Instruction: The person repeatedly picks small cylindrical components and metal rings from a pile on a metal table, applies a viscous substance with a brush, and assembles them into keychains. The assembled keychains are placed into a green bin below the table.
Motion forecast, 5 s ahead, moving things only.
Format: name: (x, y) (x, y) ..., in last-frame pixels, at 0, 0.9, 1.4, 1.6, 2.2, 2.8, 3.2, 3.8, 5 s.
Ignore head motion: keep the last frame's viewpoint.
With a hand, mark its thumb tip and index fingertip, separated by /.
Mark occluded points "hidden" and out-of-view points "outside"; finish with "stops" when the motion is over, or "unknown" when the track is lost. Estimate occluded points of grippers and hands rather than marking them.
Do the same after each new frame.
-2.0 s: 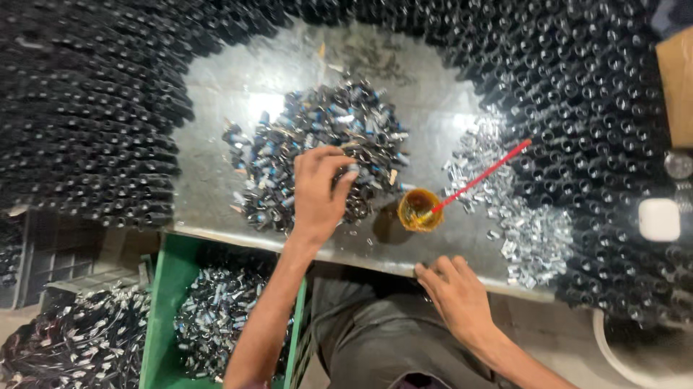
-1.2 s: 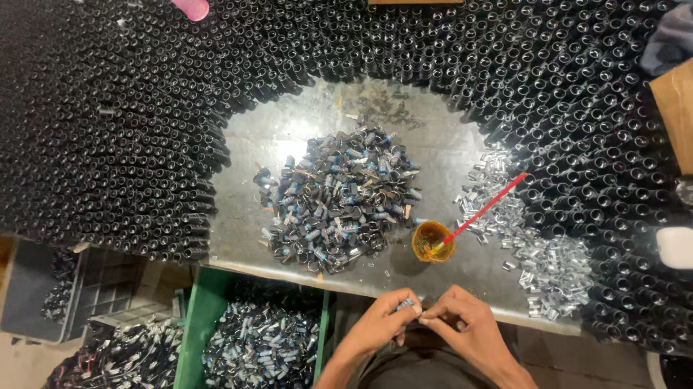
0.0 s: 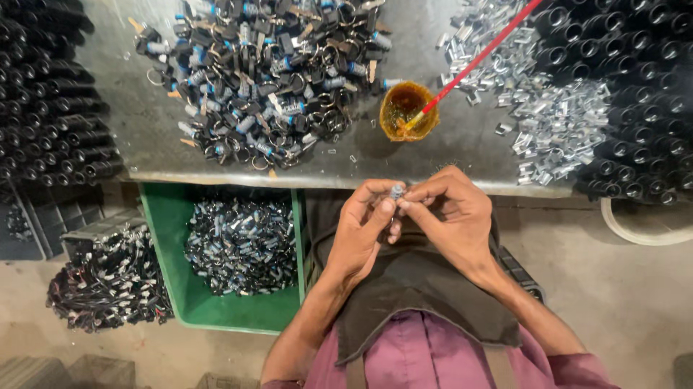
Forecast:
red-handled brush: (482, 56) (485, 61) (539, 129) (521, 132) (485, 48) (485, 48) (485, 48) (475, 57) (488, 65)
grey lock cylinder with key: (396, 194) (378, 182) (396, 148) (397, 153) hidden hidden hidden hidden hidden
grey lock cylinder with key: hidden hidden hidden hidden hidden (283, 80) (397, 192) (394, 178) hidden
left hand: (391, 201)/(398, 190) (365, 196)/(369, 183) (379, 158)/(392, 152) (379, 165)/(394, 158) (287, 187)/(281, 180) (309, 98)/(297, 91) (387, 201)/(394, 189) (380, 194)/(384, 180) (299, 129)/(287, 112)
right hand: (407, 203)/(413, 196) (478, 98)/(488, 68) (523, 126)/(523, 122) (501, 129)/(502, 121) (395, 190)/(389, 162) (413, 204)/(412, 194) (408, 199)/(412, 191) (463, 91)/(474, 62) (459, 173)/(454, 159)

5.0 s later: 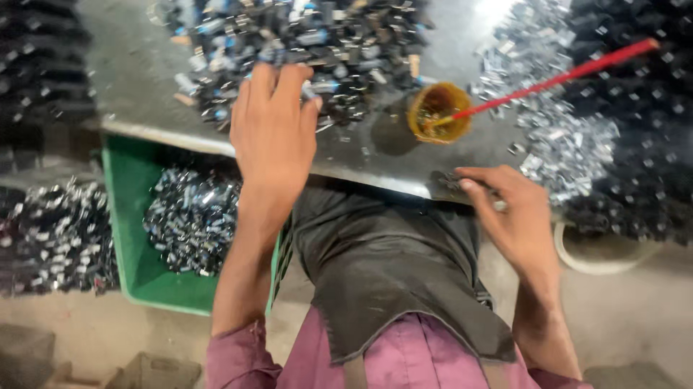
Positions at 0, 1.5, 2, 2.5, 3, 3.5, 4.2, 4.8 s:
red-handled brush: (541, 84) (541, 84) (541, 84) (555, 135) (564, 160) (521, 76) stops
grey lock cylinder with key: hidden (403, 191) (397, 202) (403, 152) (384, 175) hidden hidden hidden
grey lock cylinder with key: hidden hidden hidden hidden hidden hidden (392, 170) (408, 199)
left hand: (315, 108)/(306, 88) (390, 198)/(401, 186) (388, 205)/(405, 193) (387, 164)/(398, 156) (365, 177)/(382, 162) (358, 66)/(360, 57) (376, 167)/(388, 155) (400, 205)/(412, 193)
right hand: (465, 184)/(462, 169) (410, 203)/(418, 198) (444, 192)/(482, 152) (530, 135)/(531, 126) (538, 151)/(539, 142) (502, 187)/(476, 166) (462, 223)/(470, 213) (420, 210)/(428, 202)

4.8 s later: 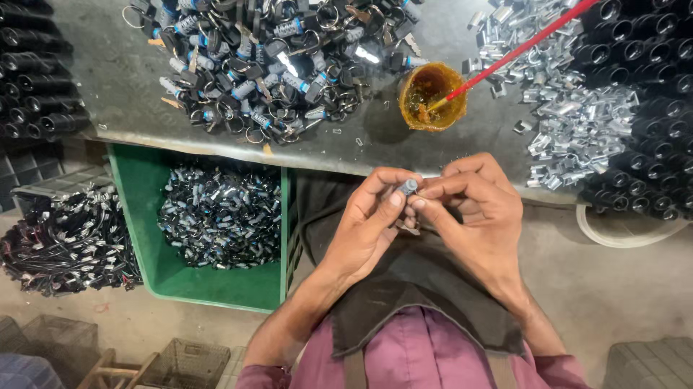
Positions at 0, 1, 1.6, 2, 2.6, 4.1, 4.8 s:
red-handled brush: (515, 53) (554, 72) (550, 122) (520, 51) stops
grey lock cylinder with key: (407, 189) (406, 124) (302, 224) hidden hidden hidden hidden
grey lock cylinder with key: hidden hidden hidden hidden (218, 42) (371, 165) (382, 185)
left hand: (398, 197)/(412, 182) (390, 139)/(401, 129) (323, 209)/(324, 191) (388, 52)/(394, 44) (245, 76)/(241, 47) (386, 165)/(387, 162) (405, 195)/(413, 193)
right hand: (420, 200)/(428, 191) (530, 83)/(533, 74) (523, 121)/(526, 110) (470, 190)/(471, 169) (430, 219)/(426, 206) (426, 195)/(422, 178) (426, 198)/(429, 188)

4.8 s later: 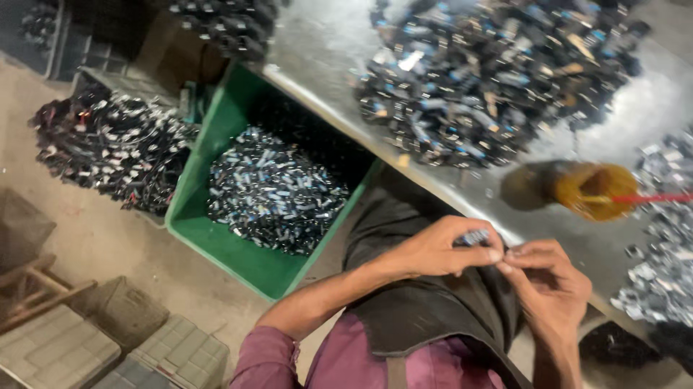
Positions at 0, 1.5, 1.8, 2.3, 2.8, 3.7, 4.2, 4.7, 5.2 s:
red-handled brush: (671, 198) (671, 198) (671, 198) outside outside outside stops
grey lock cylinder with key: (472, 238) (537, 275) (557, 285) (530, 249) (532, 214) hidden hidden hidden hidden
grey lock cylinder with key: hidden hidden hidden hidden hidden hidden (526, 237) (504, 254) (511, 267)
left hand: (494, 257)/(496, 258) (533, 281)/(540, 271) (555, 290)/(563, 282) (513, 254)/(516, 244) (509, 216)/(521, 215) (501, 120)/(491, 105) (518, 235)/(539, 227) (497, 258)/(506, 251) (500, 266)/(509, 261)
right hand: (502, 268)/(511, 261) (542, 290)/(559, 287) (562, 299)/(585, 294) (668, 192)/(682, 177) outside (519, 272)/(521, 261) (529, 273)/(545, 274) (509, 270)/(524, 267) (536, 276)/(578, 243)

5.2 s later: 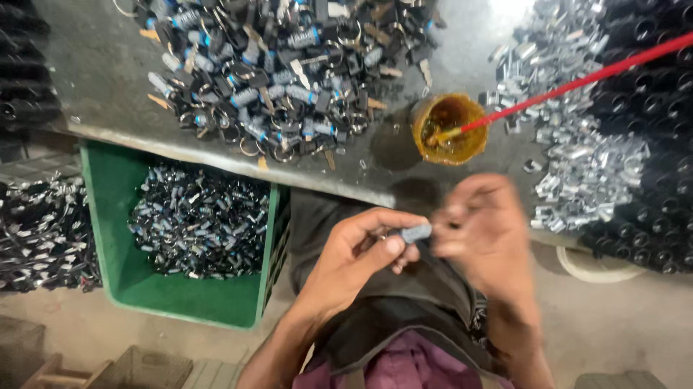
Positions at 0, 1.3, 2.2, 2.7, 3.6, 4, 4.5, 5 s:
red-handled brush: (563, 90) (563, 90) (563, 90) (563, 90) (578, 171) (533, 89) stops
grey lock cylinder with key: hidden hidden hidden hidden hidden hidden (285, 120) (417, 228)
left hand: (400, 238)/(414, 225) (260, 179)/(257, 161) (396, 224)/(406, 205) (392, 230)/(408, 212) (337, 240)/(340, 219) (310, 61)/(292, 44) (275, 123)/(303, 137) (415, 235)/(425, 220)
right hand: (442, 232)/(472, 182) (441, 229)/(443, 198) (415, 226)/(426, 220) (464, 207)/(504, 164) (544, 154)/(547, 143) (473, 220)/(478, 196) (445, 226)/(446, 201) (444, 247)/(472, 222)

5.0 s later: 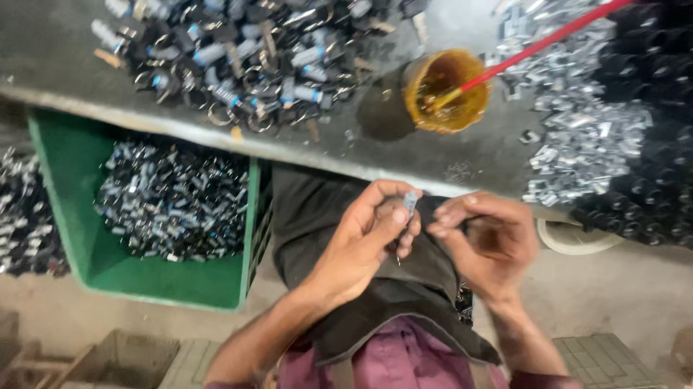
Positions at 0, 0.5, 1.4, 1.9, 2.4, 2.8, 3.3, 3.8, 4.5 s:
grey lock cylinder with key: (408, 204) (422, 213) (406, 212) (409, 204) (408, 202) (384, 206) hidden hidden hidden
grey lock cylinder with key: hidden hidden hidden hidden hidden hidden hidden (329, 139) (374, 195)
left hand: (406, 211)/(416, 195) (412, 222)/(427, 210) (400, 221)/(411, 204) (400, 209)/(409, 201) (396, 210)/(402, 199) (371, 198)/(385, 197) (311, 110)/(302, 97) (332, 149)/(338, 129) (370, 191)/(397, 188)
right hand: (436, 223)/(466, 197) (432, 219)/(471, 214) (439, 240)/(447, 200) (434, 214)/(424, 210) (430, 219)/(430, 204) (429, 211)/(424, 183) (379, 189)/(376, 155) (431, 196)/(440, 197) (421, 203)/(428, 198)

